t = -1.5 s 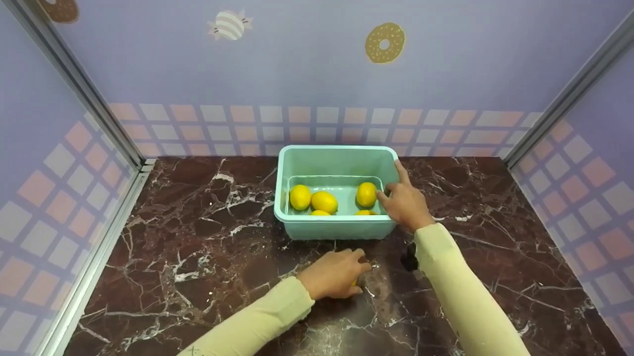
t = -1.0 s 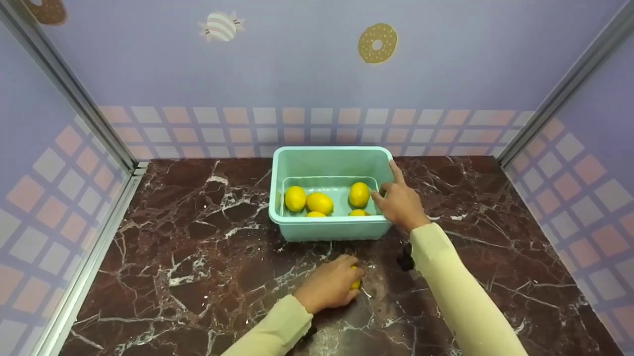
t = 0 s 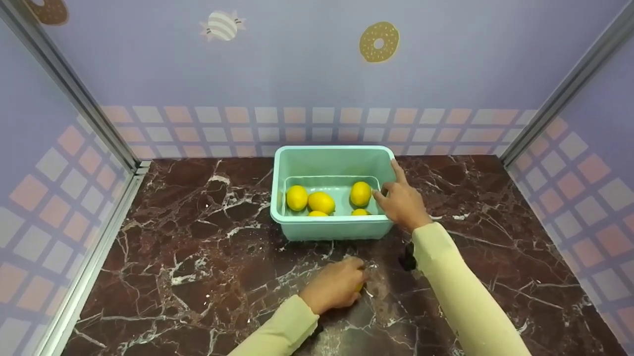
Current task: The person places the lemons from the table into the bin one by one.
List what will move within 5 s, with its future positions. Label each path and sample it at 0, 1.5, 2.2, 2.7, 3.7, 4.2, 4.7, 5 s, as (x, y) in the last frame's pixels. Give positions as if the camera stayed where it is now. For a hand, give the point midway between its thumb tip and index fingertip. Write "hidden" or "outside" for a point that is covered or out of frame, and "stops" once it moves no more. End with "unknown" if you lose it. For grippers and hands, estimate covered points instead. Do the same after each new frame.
yellow lemon: (358, 282) (356, 279) (357, 277) (359, 274) (359, 266) (360, 263) (361, 259) (361, 256)
left hand: (356, 284) (358, 284) (359, 282) (361, 278) (361, 270) (361, 267) stops

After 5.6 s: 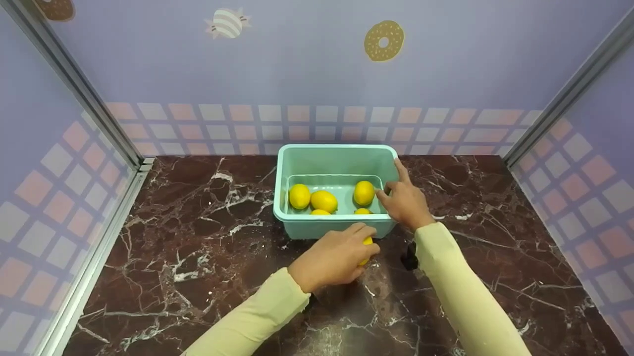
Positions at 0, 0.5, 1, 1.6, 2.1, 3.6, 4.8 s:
yellow lemon: (365, 251) (366, 246) (367, 240) (367, 231) (367, 225) (364, 200) (358, 185)
left hand: (363, 256) (365, 250) (364, 248) (366, 238) (365, 231) (365, 204) (360, 184)

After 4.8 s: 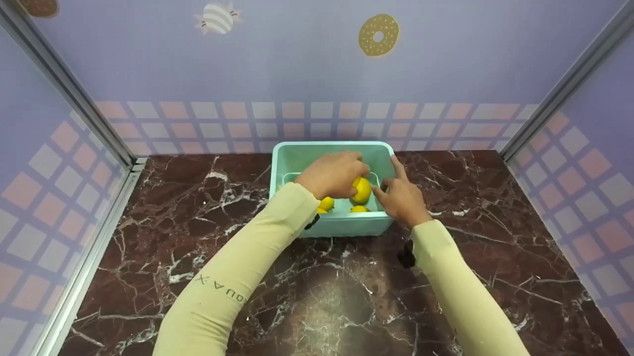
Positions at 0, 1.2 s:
yellow lemon: (354, 183) (344, 204)

